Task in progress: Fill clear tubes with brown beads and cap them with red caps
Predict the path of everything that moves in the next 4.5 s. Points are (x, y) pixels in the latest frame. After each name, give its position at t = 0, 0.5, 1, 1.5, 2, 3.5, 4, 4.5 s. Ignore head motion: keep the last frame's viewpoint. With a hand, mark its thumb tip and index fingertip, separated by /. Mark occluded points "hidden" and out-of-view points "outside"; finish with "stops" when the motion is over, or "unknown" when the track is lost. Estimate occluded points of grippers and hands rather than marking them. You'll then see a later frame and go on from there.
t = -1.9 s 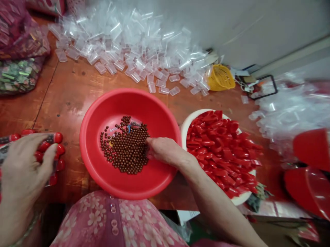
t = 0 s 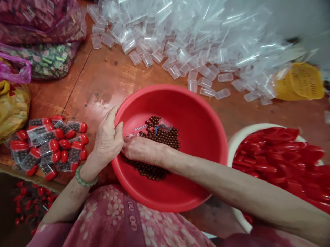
clear plastic tube: (127, 141) (138, 171) (155, 153) (153, 141) (152, 137) (155, 135) (168, 143) (163, 144)
red plastic basin: (169, 147) (171, 140) (169, 153) stops
left hand: (121, 123)/(123, 104) (126, 121)/(127, 105) (152, 158)/(157, 129) (157, 149)/(162, 133) (159, 145)/(162, 128) (163, 153)/(164, 124) (182, 159)/(183, 133) (176, 153)/(175, 139)
right hand: (128, 148)/(126, 151) (140, 178)/(131, 175) (157, 169)/(145, 151) (165, 146)/(161, 137) (159, 159)/(155, 160) (170, 131)/(169, 124) unknown

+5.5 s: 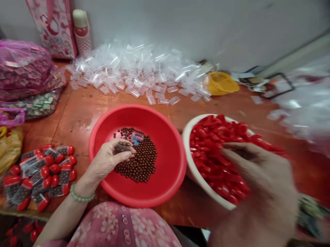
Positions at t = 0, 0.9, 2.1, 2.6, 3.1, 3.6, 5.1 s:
clear plastic tube: (123, 148) (119, 146) (120, 148) (124, 150) (123, 147) (124, 146) (116, 148)
red plastic cap: (219, 148) (131, 142) (131, 149) (133, 157) (132, 155) (148, 143) (128, 142)
left hand: (134, 154)/(132, 147) (136, 148)/(127, 149) (141, 156)/(130, 146) (145, 160)/(133, 150) (116, 131)/(134, 141) (125, 137)/(133, 141) (127, 152)/(127, 151)
right hand: (217, 151)/(222, 147) (137, 161)/(138, 151) (137, 151)/(130, 145) (137, 163)/(132, 159) (132, 159)/(130, 156) (147, 147)/(151, 144) (131, 145)/(127, 142)

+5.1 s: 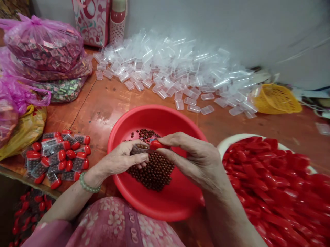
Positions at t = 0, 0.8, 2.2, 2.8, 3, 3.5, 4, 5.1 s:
clear plastic tube: (140, 148) (141, 149) (140, 146) (143, 147) (142, 147) (142, 142) (139, 140) (133, 136)
red plastic cap: (157, 145) (159, 142) (161, 137) (153, 135) (146, 135) (155, 126) (152, 129) (150, 132)
left hand: (155, 157)/(150, 154) (152, 156)/(153, 151) (152, 156)/(156, 149) (155, 162)/(156, 152) (156, 159)/(153, 152) (150, 149)/(153, 144) (151, 150)/(155, 143) (147, 146)/(145, 137)
right hand: (158, 150)/(156, 145) (161, 147)/(158, 142) (163, 142)/(162, 133) (154, 139)/(154, 131) (149, 139)/(148, 132) (156, 129)/(159, 122) (151, 132)/(152, 126) (153, 129)/(148, 127)

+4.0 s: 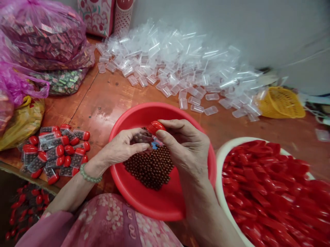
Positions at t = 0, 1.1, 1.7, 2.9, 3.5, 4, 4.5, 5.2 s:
clear plastic tube: (142, 139) (135, 134) (130, 134) (137, 138) (128, 134) (134, 138) stops
red plastic cap: (156, 128) (153, 131) hidden hidden (155, 118) (137, 125) (130, 127) (134, 126)
left hand: (154, 150)/(159, 142) (151, 146)/(148, 136) (114, 110)/(145, 132) (133, 118)/(148, 144) (125, 116)/(143, 137) (125, 116)/(152, 128) (120, 113)/(141, 138) (127, 113)/(142, 138)
right hand: (156, 131)/(157, 124) (157, 128)/(151, 126) (137, 167)/(136, 167) (143, 128)/(140, 129) (150, 121)/(155, 113) (136, 127)/(141, 122) (132, 133)/(133, 126) (124, 144)/(130, 119)

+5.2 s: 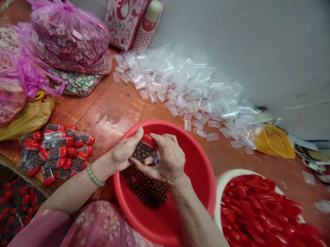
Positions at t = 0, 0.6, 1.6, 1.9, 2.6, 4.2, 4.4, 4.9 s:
clear plastic tube: (144, 151) (150, 145) (154, 160) (158, 149) (138, 145) (72, 140) hidden hidden
clear plastic tube: hidden hidden hidden hidden hidden (159, 149) (155, 149) (152, 146)
red plastic cap: (148, 141) (156, 136) (158, 148) (166, 137) (142, 133) hidden hidden hidden
left hand: (142, 126)/(155, 155) (130, 121)/(148, 131) (155, 130)/(172, 145) (148, 121)/(173, 139) (132, 119)/(155, 137) (81, 143)/(85, 135) (123, 148)/(123, 139) (136, 154)/(138, 150)

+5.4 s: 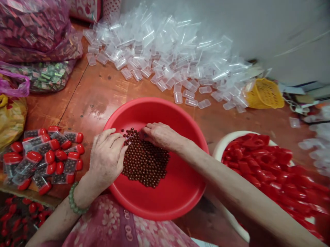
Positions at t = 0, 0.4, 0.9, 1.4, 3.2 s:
clear plastic tube: (143, 134) (142, 131) (138, 146) (131, 170) (150, 147)
red plastic basin: (156, 158) (155, 156) (155, 153) (158, 154) (178, 172)
left hand: (125, 145)/(126, 140) (125, 145)/(126, 141) (126, 145)/(128, 142) (125, 149)/(132, 142) (163, 163)/(161, 142)
right hand: (145, 135)/(145, 134) (144, 130)/(143, 131) (132, 175)/(130, 177) (132, 181)/(123, 172) unknown

